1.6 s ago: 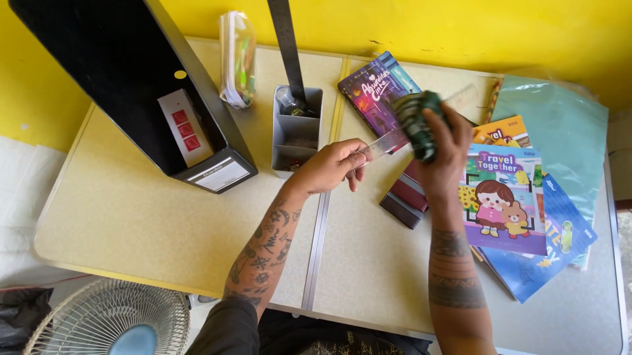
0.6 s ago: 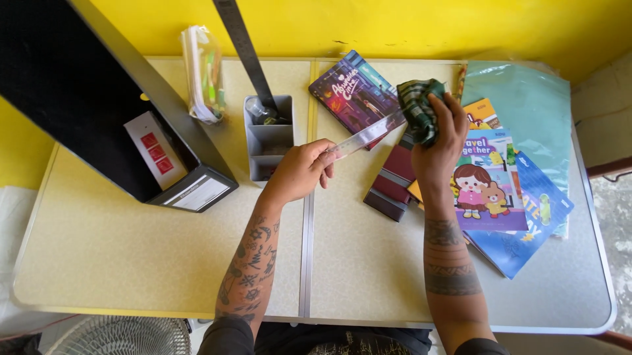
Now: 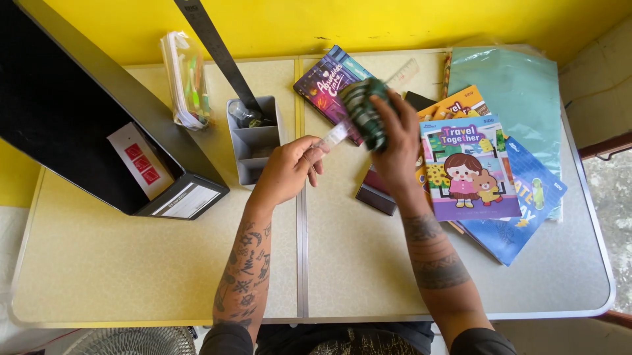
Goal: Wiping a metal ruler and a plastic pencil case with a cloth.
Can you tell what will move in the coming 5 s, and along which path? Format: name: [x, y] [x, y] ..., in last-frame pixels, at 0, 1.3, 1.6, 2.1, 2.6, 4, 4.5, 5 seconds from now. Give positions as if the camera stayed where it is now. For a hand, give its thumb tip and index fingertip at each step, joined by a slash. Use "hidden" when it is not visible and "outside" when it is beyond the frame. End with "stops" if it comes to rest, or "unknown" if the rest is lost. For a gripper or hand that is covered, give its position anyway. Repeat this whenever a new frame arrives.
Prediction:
clear plastic ruler: [363, 106] [338, 136] [338, 134] [351, 116] [360, 90] [318, 97] [219, 67] [212, 36]
green plaid cloth: [365, 111] [373, 115] [369, 117] [353, 122] [349, 120] [388, 136] stops
gray desk organizer: [255, 141] [255, 141] [255, 141] [255, 141] [255, 141] [255, 141] [242, 132] [246, 133]
left hand: [322, 149]/[327, 152] [297, 161]/[303, 163] [297, 159]/[303, 159] [307, 150]/[314, 156] [309, 147]/[314, 147] [254, 130]/[216, 112] [274, 158]/[222, 134] [285, 166]/[221, 135]
right hand: [371, 127]/[376, 98] [382, 129]/[381, 102] [379, 132]/[376, 105] [362, 140]/[359, 110] [350, 135]/[360, 111] [333, 125]/[338, 132] [245, 41]/[245, 39] [255, 95]/[272, 73]

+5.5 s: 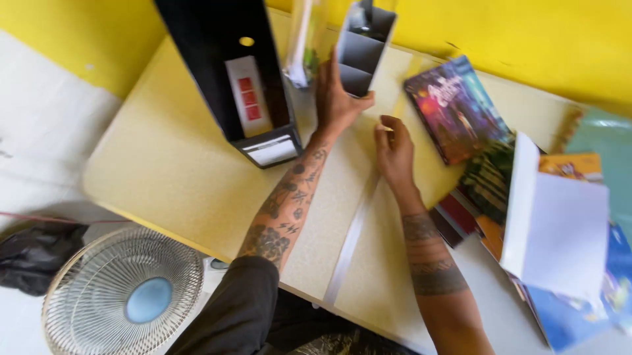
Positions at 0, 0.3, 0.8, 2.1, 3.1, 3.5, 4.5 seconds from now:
green plaid cloth: [488, 179] [488, 179] [488, 179] [445, 145] [456, 155] [411, 164] [432, 149]
gray desk organizer: [362, 51] [375, 51] [374, 60] [366, 49] stops
clear plastic pencil case: [304, 43] [304, 43] [312, 49] [434, 148] [410, 172] [417, 168] [410, 167]
left hand: [370, 92]/[330, 44] [378, 91]/[340, 44] [326, 72]/[289, 46] [412, 158]/[408, 136] [402, 199]/[402, 164] [377, 161]/[384, 157] [371, 154]/[382, 144]
right hand: [378, 126]/[381, 119] [359, 113]/[389, 78] [357, 103]/[380, 76] [440, 164]/[461, 143] [454, 167]/[481, 145] [407, 170]/[425, 147] [428, 155]/[437, 139]

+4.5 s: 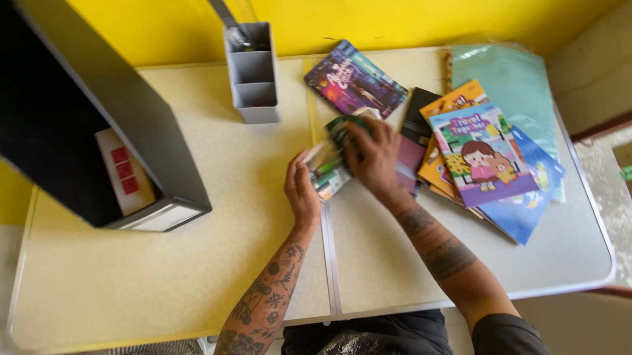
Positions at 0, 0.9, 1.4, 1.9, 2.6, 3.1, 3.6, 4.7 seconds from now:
green plaid cloth: [348, 135] [323, 172] [323, 172] [321, 163] [316, 178] [343, 122] [331, 160] [335, 135]
clear plastic pencil case: [341, 158] [305, 141] [320, 148] [321, 141] [320, 148] [324, 161] [332, 149] [315, 165]
maroon notebook with gray stripe: [408, 164] [408, 164] [408, 134] [397, 142] stops
left hand: [299, 165]/[305, 152] [262, 159]/[267, 149] [275, 163]/[277, 154] [280, 165]/[283, 159] [278, 164]/[286, 165] [329, 201]/[283, 145] [319, 188]/[301, 154] [282, 173]/[290, 164]
right hand: [347, 142]/[346, 125] [342, 182]/[354, 144] [375, 144]/[377, 127] [304, 177]/[305, 151] [304, 185]/[306, 164] [334, 126]/[339, 113] [325, 169]/[335, 143] [330, 131]/[332, 122]

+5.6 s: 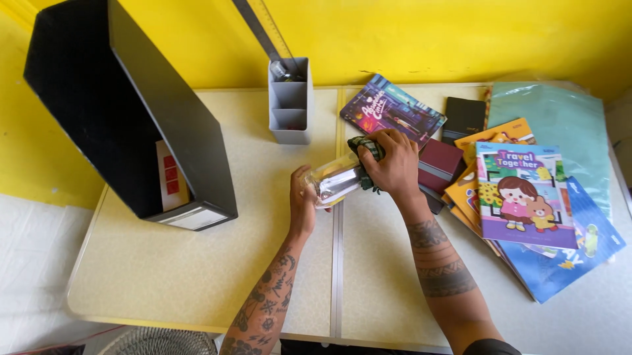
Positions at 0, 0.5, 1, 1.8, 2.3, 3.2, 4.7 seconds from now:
green plaid cloth: [368, 156] [335, 186] [362, 155] [378, 154] [323, 189] [322, 184] [319, 177]
clear plastic pencil case: [343, 177] [360, 181] [338, 185] [356, 183] [350, 186] [346, 185] [346, 180]
left hand: [310, 184]/[315, 170] [346, 211]/[327, 180] [332, 211]/[318, 180] [350, 221]/[330, 181] [332, 222]/[311, 185] [332, 217]/[312, 186] [317, 203]/[308, 177]
right hand: [363, 149]/[371, 140] [327, 189]/[332, 171] [359, 155]/[365, 142] [377, 149]/[383, 138] [323, 187]/[324, 173] [321, 179]/[326, 171] [312, 173]/[317, 164]

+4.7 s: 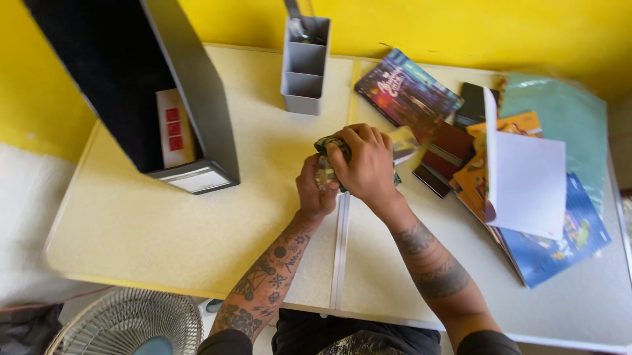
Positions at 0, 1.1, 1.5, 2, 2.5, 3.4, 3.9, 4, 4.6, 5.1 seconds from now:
green plaid cloth: [339, 153] [357, 143] [372, 149] [379, 143] [344, 152] [354, 150] [375, 142] [355, 145] [380, 141] [379, 153]
clear plastic pencil case: [365, 158] [368, 169] [360, 168] [363, 167] [366, 167] [366, 168] [364, 170] [367, 167] [363, 171] [359, 169]
left hand: [334, 180]/[323, 152] [322, 156]/[330, 164] [321, 157]/[329, 162] [329, 169]/[331, 160] [331, 174]/[328, 152] stops
right hand: [333, 147]/[337, 139] [352, 142]/[365, 122] [363, 141]/[378, 134] [377, 135]/[388, 128] [338, 150]/[346, 132] [352, 150]/[359, 134] [368, 134]/[377, 131] [351, 140]/[358, 131] [377, 135]/[384, 130] [378, 159]/[386, 135]

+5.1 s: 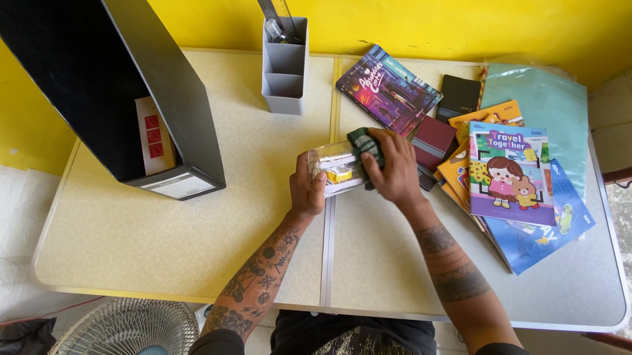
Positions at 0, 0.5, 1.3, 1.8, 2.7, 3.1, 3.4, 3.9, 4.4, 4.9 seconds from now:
green plaid cloth: [366, 149] [334, 149] [333, 142] [355, 139] [337, 153] [373, 136] [363, 140] [369, 134] [341, 150] [367, 134]
left hand: [322, 172]/[316, 149] [315, 169]/[313, 150] [316, 170]/[312, 149] [319, 173]/[314, 149] [331, 185]/[322, 161] [335, 183]/[326, 161] [334, 186]/[326, 162] [337, 188]/[327, 161] [339, 187]/[330, 160] [333, 183]/[323, 158]
right hand: [366, 155]/[373, 131] [332, 152]/[339, 130] [332, 142]/[337, 125] [349, 135]/[361, 124] [336, 151]/[344, 134] [372, 131]/[375, 121] [361, 137]/[372, 124] [370, 129]/[372, 119] [340, 148]/[344, 135] [366, 132]/[377, 119]

